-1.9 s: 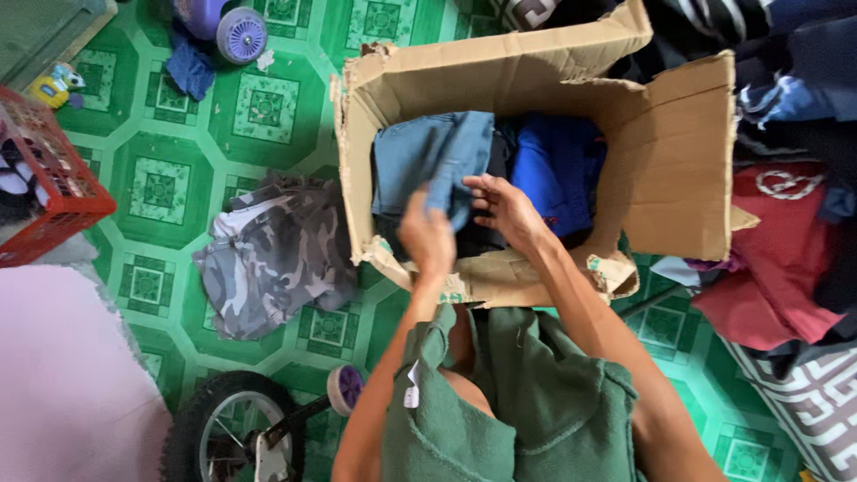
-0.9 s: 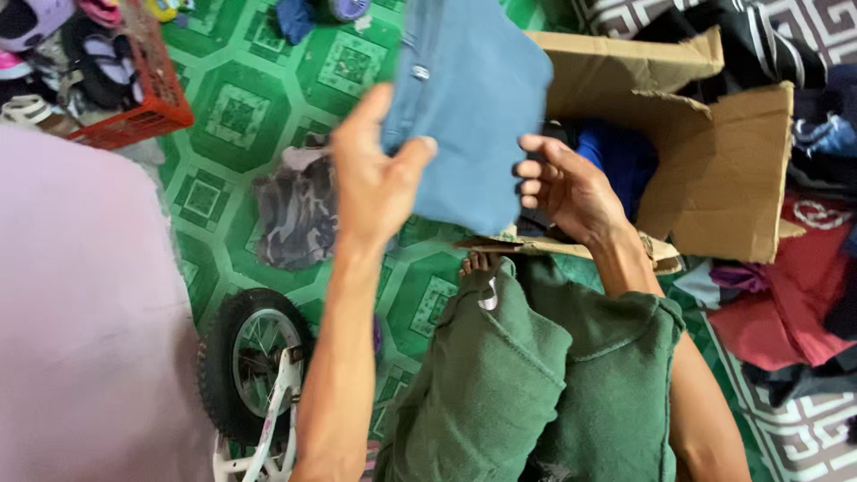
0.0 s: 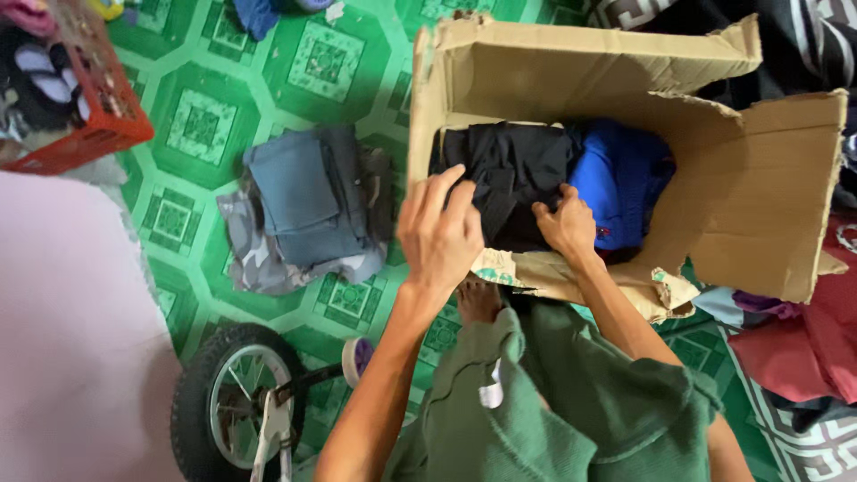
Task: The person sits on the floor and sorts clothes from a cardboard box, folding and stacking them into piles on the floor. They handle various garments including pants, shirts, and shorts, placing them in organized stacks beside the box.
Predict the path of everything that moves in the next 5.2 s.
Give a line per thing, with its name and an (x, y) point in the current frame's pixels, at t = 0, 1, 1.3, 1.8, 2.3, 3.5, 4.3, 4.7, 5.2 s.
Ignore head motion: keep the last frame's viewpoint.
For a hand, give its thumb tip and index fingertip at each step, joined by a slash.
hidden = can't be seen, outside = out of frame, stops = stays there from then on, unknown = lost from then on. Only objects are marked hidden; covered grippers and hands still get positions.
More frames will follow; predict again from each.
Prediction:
black folded garment: (509, 181) (493, 174) (497, 178) (492, 174) (504, 191) (500, 232) (501, 215) (328, 237) (307, 234)
left hand: (465, 208)/(469, 192) (513, 226)/(508, 194) (515, 268)/(525, 201) (517, 208)/(510, 183) (555, 235)/(543, 217) (495, 210)/(502, 185) (486, 216)/(511, 191) (275, 280)/(248, 237) (353, 227)/(292, 197)
right hand: (538, 205)/(568, 186) (537, 196)/(552, 180) (539, 189)/(573, 166) (547, 184)/(549, 166) (546, 170)/(551, 170) (573, 270)/(611, 177) (523, 325)/(514, 276) (504, 334)/(487, 308) (503, 316)/(491, 294)

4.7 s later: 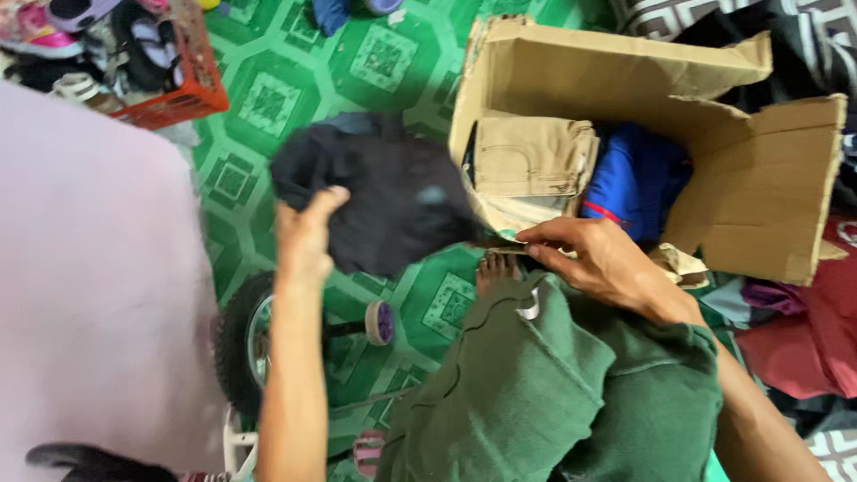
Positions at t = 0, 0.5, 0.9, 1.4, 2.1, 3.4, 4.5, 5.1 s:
black folded garment: (375, 194) (339, 217) stops
tan folded shorts: (533, 167) (533, 167) (533, 167) (536, 168) (556, 143) (358, 131) (387, 179) (387, 179)
dark blue folded jeans: hidden hidden hidden hidden (530, 195) (530, 195) (539, 175) (529, 156)
left hand: (344, 194)/(326, 158) (408, 170)/(362, 136) (530, 193)/(530, 170) (524, 231)/(541, 172) (540, 179)/(542, 166) (347, 189)/(354, 163) (532, 213)/(525, 200) (525, 177)/(521, 172)
right hand: (535, 254)/(522, 235) (533, 252)/(523, 237) (564, 220)/(577, 196) (586, 211)/(585, 210) (615, 188)/(574, 200) (607, 172)/(581, 165) (545, 222)/(574, 217) (587, 178)/(555, 192)

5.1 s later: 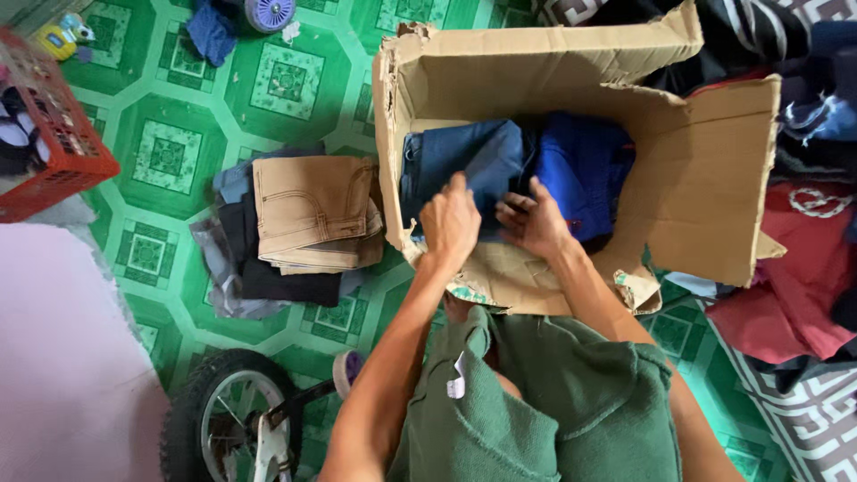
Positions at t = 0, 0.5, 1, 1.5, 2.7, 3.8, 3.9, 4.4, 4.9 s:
dark blue folded jeans: (469, 167) (522, 210) (509, 228) (424, 233) (297, 235) (282, 249) stops
left hand: (469, 191)/(464, 186) (500, 264)/(495, 234) (269, 105)/(384, 84) (374, 262)/(373, 215) (303, 271)/(299, 253) (313, 310)/(287, 297) (327, 299)/(308, 283) (475, 217)/(477, 199) (473, 259)/(471, 228)
right hand: (534, 176)/(506, 194) (550, 193)/(543, 185) (595, 217)/(599, 165) (475, 180)/(463, 153) (438, 232)/(425, 223) (432, 250)/(422, 244) (432, 254)/(422, 247) (507, 191)/(499, 186) (499, 253)/(514, 239)

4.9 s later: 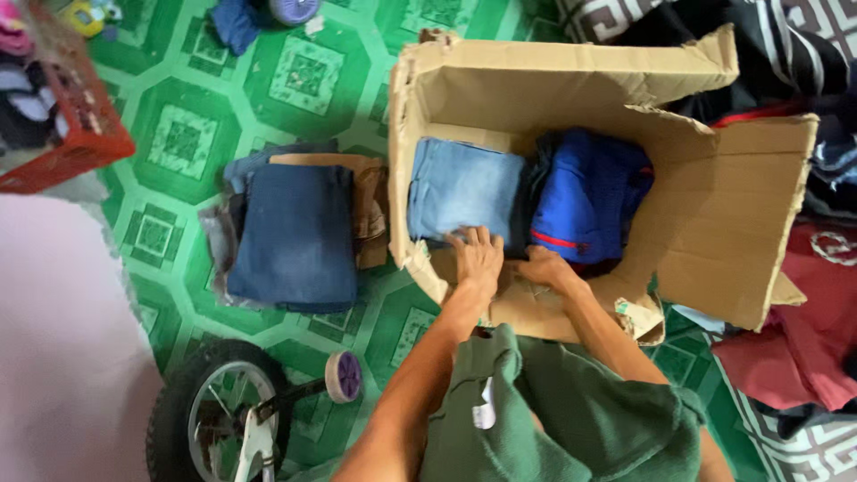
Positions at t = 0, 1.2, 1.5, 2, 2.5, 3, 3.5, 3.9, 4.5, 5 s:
light blue faded jeans: (466, 194) (482, 181) (488, 186) (219, 324) (302, 303) stops
light gray patterned shorts: hidden hidden (456, 227) (456, 227) (456, 227) (456, 227) (484, 186) (503, 193) (277, 227) (258, 242)
left hand: (487, 269)/(488, 237) (491, 204)/(483, 179) (466, 209)/(458, 177) (177, 268)/(139, 260) (366, 246)/(337, 218) (500, 260)/(499, 231) (513, 267)/(511, 259) (531, 261)/(521, 212) (246, 247)/(241, 230) (296, 299)/(286, 253)
right hand: (512, 264)/(528, 250) (562, 230)/(535, 229) (592, 210)/(551, 208) (588, 228)/(573, 224) (547, 219)/(536, 219) (528, 244)/(530, 237) (496, 211)/(501, 226) (521, 198)/(511, 205) (563, 237)/(546, 233) (580, 230)/(566, 231)

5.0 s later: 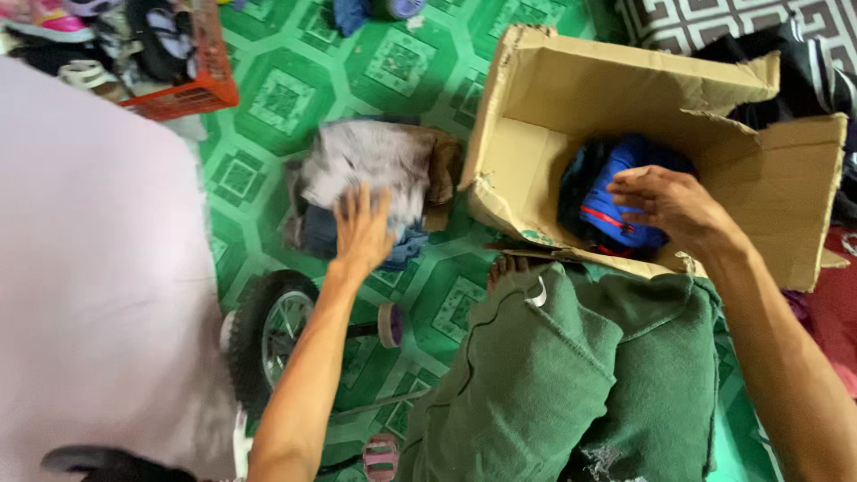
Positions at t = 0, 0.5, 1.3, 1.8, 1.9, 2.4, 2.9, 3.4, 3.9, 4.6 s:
light gray patterned shorts: (368, 167) (382, 179) stops
royal blue shorts with red trim: (629, 198) (629, 198) (648, 173) (594, 173) (591, 161) (536, 142) (524, 150) (520, 162) (563, 136) (563, 136)
dark denim shorts: (576, 187) (576, 187) (576, 187) (576, 187) (576, 187) (624, 196) (613, 200) (611, 201) (588, 179) (529, 168)
left hand: (387, 220)/(389, 178) (556, 183)/(561, 167) (585, 197)/(571, 210) (569, 171)/(576, 173) (569, 157)/(574, 159) (527, 169)/(518, 147) (539, 210)/(552, 171) (544, 211)/(545, 192) (591, 172)/(575, 172) (513, 160)/(507, 109)
right hand: (636, 177)/(623, 182) (665, 196)/(660, 190) (646, 199)/(644, 168) (624, 173)/(623, 165) (624, 170)/(614, 166) (586, 202)/(619, 174) (572, 235)/(613, 172) (577, 225)/(608, 177) (586, 211)/(604, 184) (593, 202)/(596, 197)

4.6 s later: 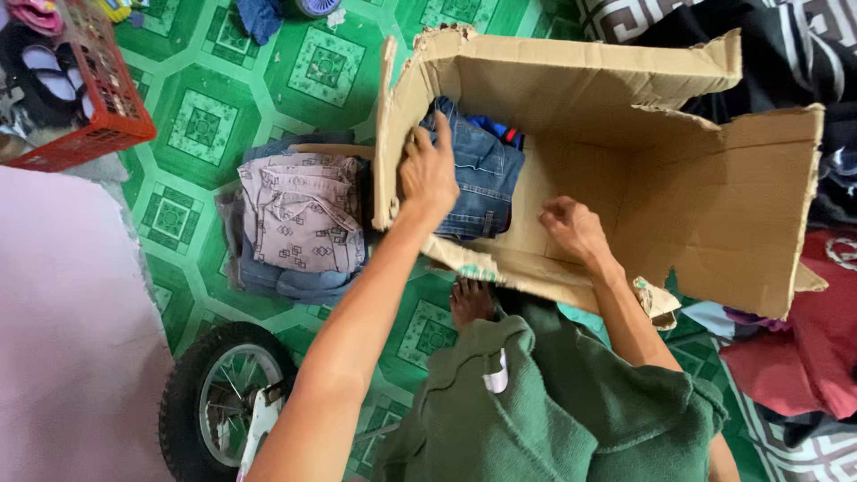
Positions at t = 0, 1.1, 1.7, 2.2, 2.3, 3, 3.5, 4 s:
light gray patterned shorts: (303, 212) (303, 212) (303, 212) (303, 212) (303, 212) (302, 218) (355, 131) (659, 123)
left hand: (447, 178)/(432, 120) (495, 208)/(487, 209) (369, 277)/(387, 285) (248, 315)/(270, 332) (275, 295)/(282, 300) (321, 278)/(322, 238) (345, 210)/(343, 150) (667, 297)/(676, 243)
right hand: (542, 214)/(545, 204) (593, 215)/(582, 206) (538, 258)/(513, 262) (446, 275)/(461, 291) (408, 288)/(418, 293) (431, 285)/(427, 289) (478, 221)/(430, 223) (703, 156)/(682, 167)

